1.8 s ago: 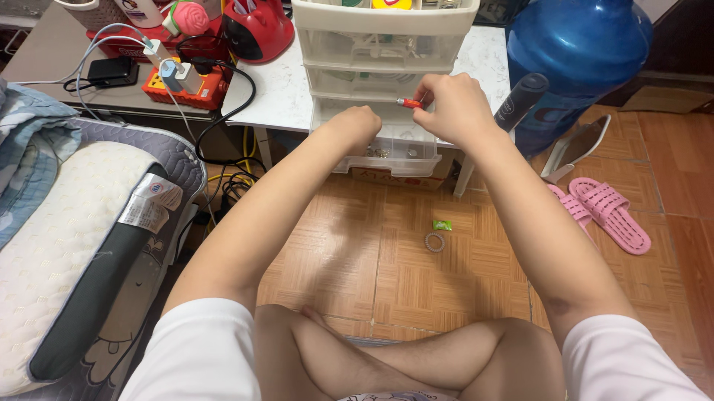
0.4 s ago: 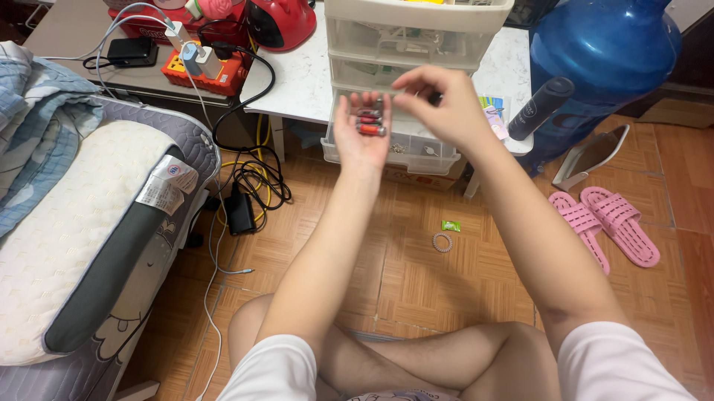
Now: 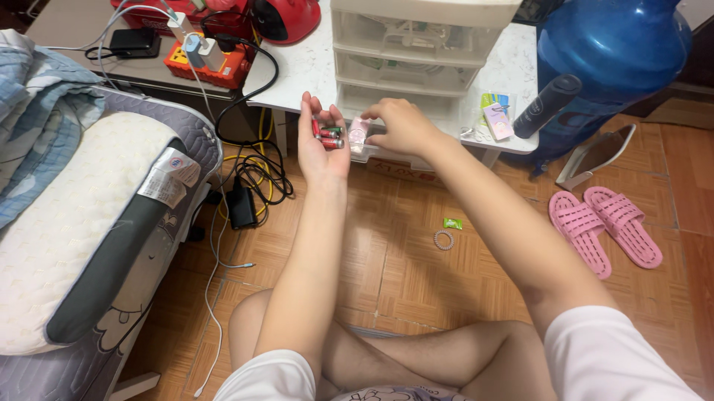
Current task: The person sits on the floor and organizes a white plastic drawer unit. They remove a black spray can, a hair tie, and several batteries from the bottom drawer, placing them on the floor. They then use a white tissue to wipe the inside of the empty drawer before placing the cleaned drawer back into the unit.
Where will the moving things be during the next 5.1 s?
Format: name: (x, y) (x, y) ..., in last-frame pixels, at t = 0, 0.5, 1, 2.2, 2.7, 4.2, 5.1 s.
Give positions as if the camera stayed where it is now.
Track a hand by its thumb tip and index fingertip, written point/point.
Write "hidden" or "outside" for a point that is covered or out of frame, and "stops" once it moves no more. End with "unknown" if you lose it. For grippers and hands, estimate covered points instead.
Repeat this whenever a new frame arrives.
bunch of batteries: (328, 135) (328, 160) (349, 170) (409, 198) (413, 199) (404, 193) (403, 183)
small pink card pack: (358, 134) (369, 124) (517, 88) (478, 114) hidden hidden hidden
left hand: (302, 105)/(304, 95) (305, 130)/(305, 121) (329, 140)/(340, 132) (400, 165)/(415, 170) (406, 166)/(416, 170) (390, 163)/(406, 164) (392, 162)/(403, 151)
right hand: (369, 142)/(363, 115) (379, 123)/(380, 115) (534, 97)/(541, 90) (507, 109)/(486, 83) (445, 109)/(440, 92) (443, 136)/(437, 128) (440, 135)/(442, 130)

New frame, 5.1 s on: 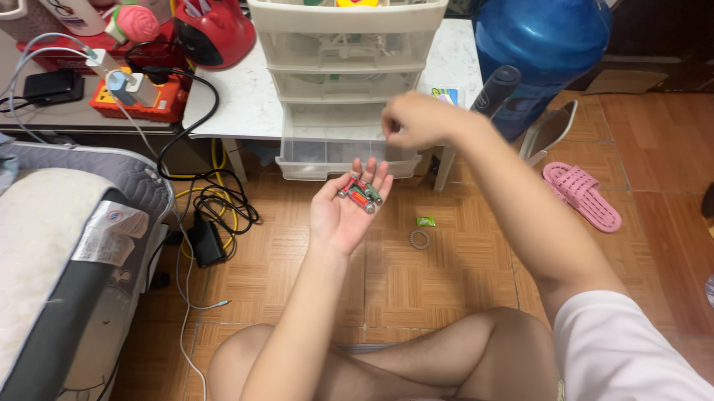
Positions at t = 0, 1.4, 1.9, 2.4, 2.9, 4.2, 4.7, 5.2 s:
bunch of batteries: (361, 195) (457, 175) (456, 137) (456, 103) (470, 151) (466, 147) (471, 152) (478, 147)
left hand: (347, 176)/(356, 162) (447, 154)/(452, 148) (449, 92)/(445, 82) (458, 86)/(457, 76) (450, 132)/(451, 113) (444, 136)/(448, 128) (453, 131)/(461, 121) (460, 137)/(459, 129)
right hand: (391, 139)/(392, 134) (444, 91)/(432, 86) (560, 65)/(558, 65) (515, 113)/(508, 109) (491, 128)/(493, 105) (459, 149)/(458, 134) (466, 150)/(461, 138) (474, 149)/(468, 136)

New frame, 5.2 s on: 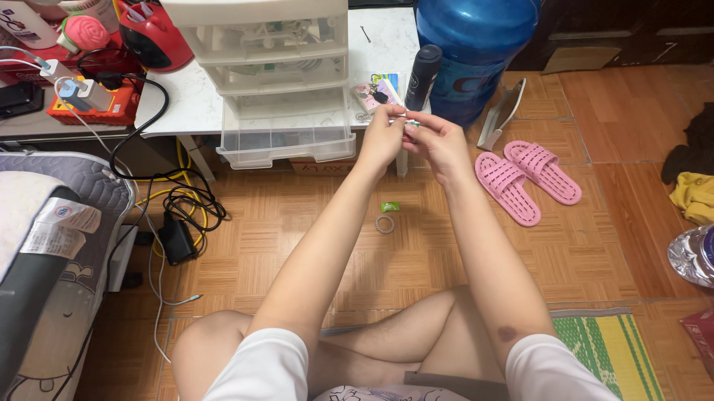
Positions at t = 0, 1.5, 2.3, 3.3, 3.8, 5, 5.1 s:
bunch of batteries: (408, 123) (403, 98) (401, 104) (381, 129) hidden hidden hidden
white tissue: hidden hidden hidden (631, 321) (586, 336) (586, 337) (594, 340)
left hand: (402, 117)/(403, 110) (391, 99)/(391, 84) (384, 107)/(387, 100) (470, 175)/(474, 152) (532, 333)/(579, 312) (587, 334)/(559, 324) (599, 338)/(570, 328)
right hand: (411, 127)/(406, 115) (407, 97)/(408, 91) (415, 99)/(412, 88) (485, 145)/(494, 131) (554, 347)/(590, 313) (553, 354)/(598, 350) (564, 353)/(602, 349)

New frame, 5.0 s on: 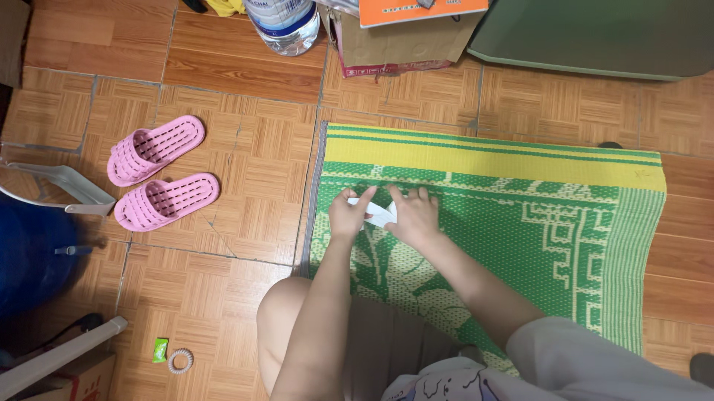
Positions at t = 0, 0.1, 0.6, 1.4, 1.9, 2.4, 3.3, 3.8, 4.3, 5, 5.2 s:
white tissue: (375, 213) (378, 210) (388, 203) (383, 201) (371, 200) (366, 201) (365, 209) (359, 203) (362, 205) (328, 163) (337, 168)
left hand: (375, 190)/(363, 203) (379, 186)/(368, 198) (397, 193)/(374, 215) (387, 190)/(382, 206) (356, 182)/(358, 191) (356, 179)/(358, 186) (371, 208)/(357, 200) (369, 191)/(361, 186) (348, 199)/(348, 197) (325, 167)/(329, 154) (327, 190)/(332, 169)
right hand: (387, 229)/(389, 188) (388, 221)/(389, 185) (398, 217)/(397, 179) (398, 212)/(396, 178) (400, 220)/(407, 181) (389, 221)/(390, 193) (387, 231)/(388, 190) (383, 222)/(378, 180) (390, 220)/(381, 197) (374, 223)/(375, 173) (353, 178)/(350, 164)

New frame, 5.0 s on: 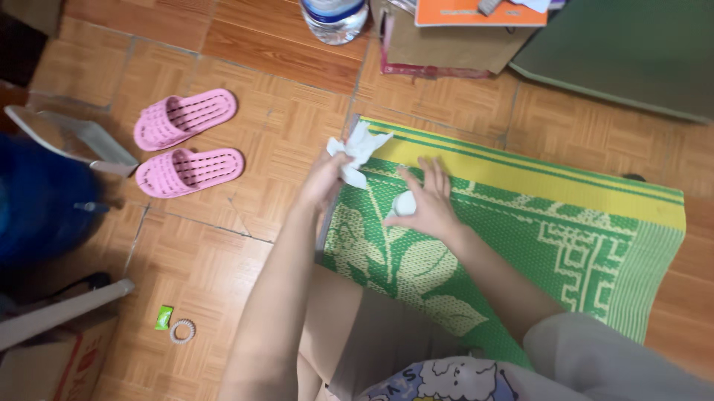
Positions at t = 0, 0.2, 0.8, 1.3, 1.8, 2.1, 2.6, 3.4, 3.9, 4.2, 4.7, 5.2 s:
white tissue: (357, 150) (368, 153) (367, 205) (208, 391) outside outside outside outside outside outside outside outside
left hand: (350, 155)/(355, 143) (351, 178)/(358, 158) (315, 246)/(297, 241) (194, 400)/(180, 362) outside outside outside outside outside outside outside outside
right hand: (390, 217)/(399, 168) (378, 169)/(375, 155) (350, 228)/(345, 198) outside/(200, 399) outside outside outside outside outside outside outside outside

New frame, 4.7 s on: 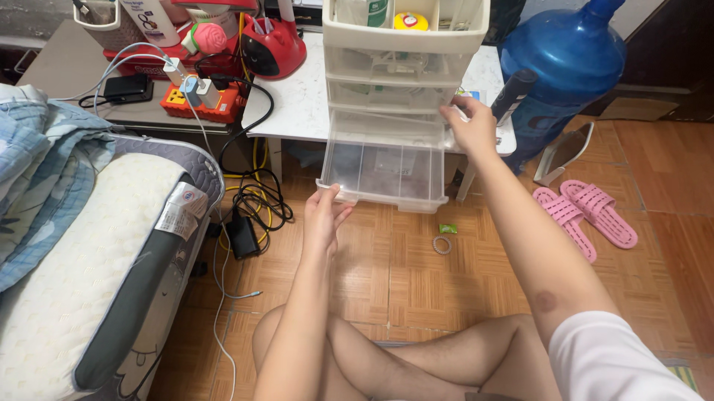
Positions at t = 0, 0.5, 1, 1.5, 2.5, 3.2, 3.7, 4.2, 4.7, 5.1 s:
white tissue: (454, 129) (475, 190) (464, 229) (463, 233) (386, 174) (361, 222) (396, 208) (390, 229) (390, 230) (407, 238)
clear plastic drawer: (385, 167) (399, 199) (401, 235) (401, 235) (421, 208) (422, 195) (424, 187) (428, 184) (416, 187) (422, 190)
left hand: (335, 186)/(337, 188) (374, 243)/(356, 212) (387, 272)/(386, 249) (391, 278)/(389, 256) (371, 250)/(349, 226) (378, 240)/(354, 211) (377, 239)/(350, 204) (382, 239)/(354, 202) (369, 236)/(340, 205) (368, 236)/(340, 200)
right hand: (443, 108)/(452, 101) (466, 171)/(470, 161) (455, 213)/(457, 208) (457, 217)/(458, 212) (388, 180)/(392, 170) (377, 229)/(365, 222) (408, 212)/(394, 206) (404, 231)/(383, 226) (408, 235)/(385, 230) (425, 245)/(405, 237)

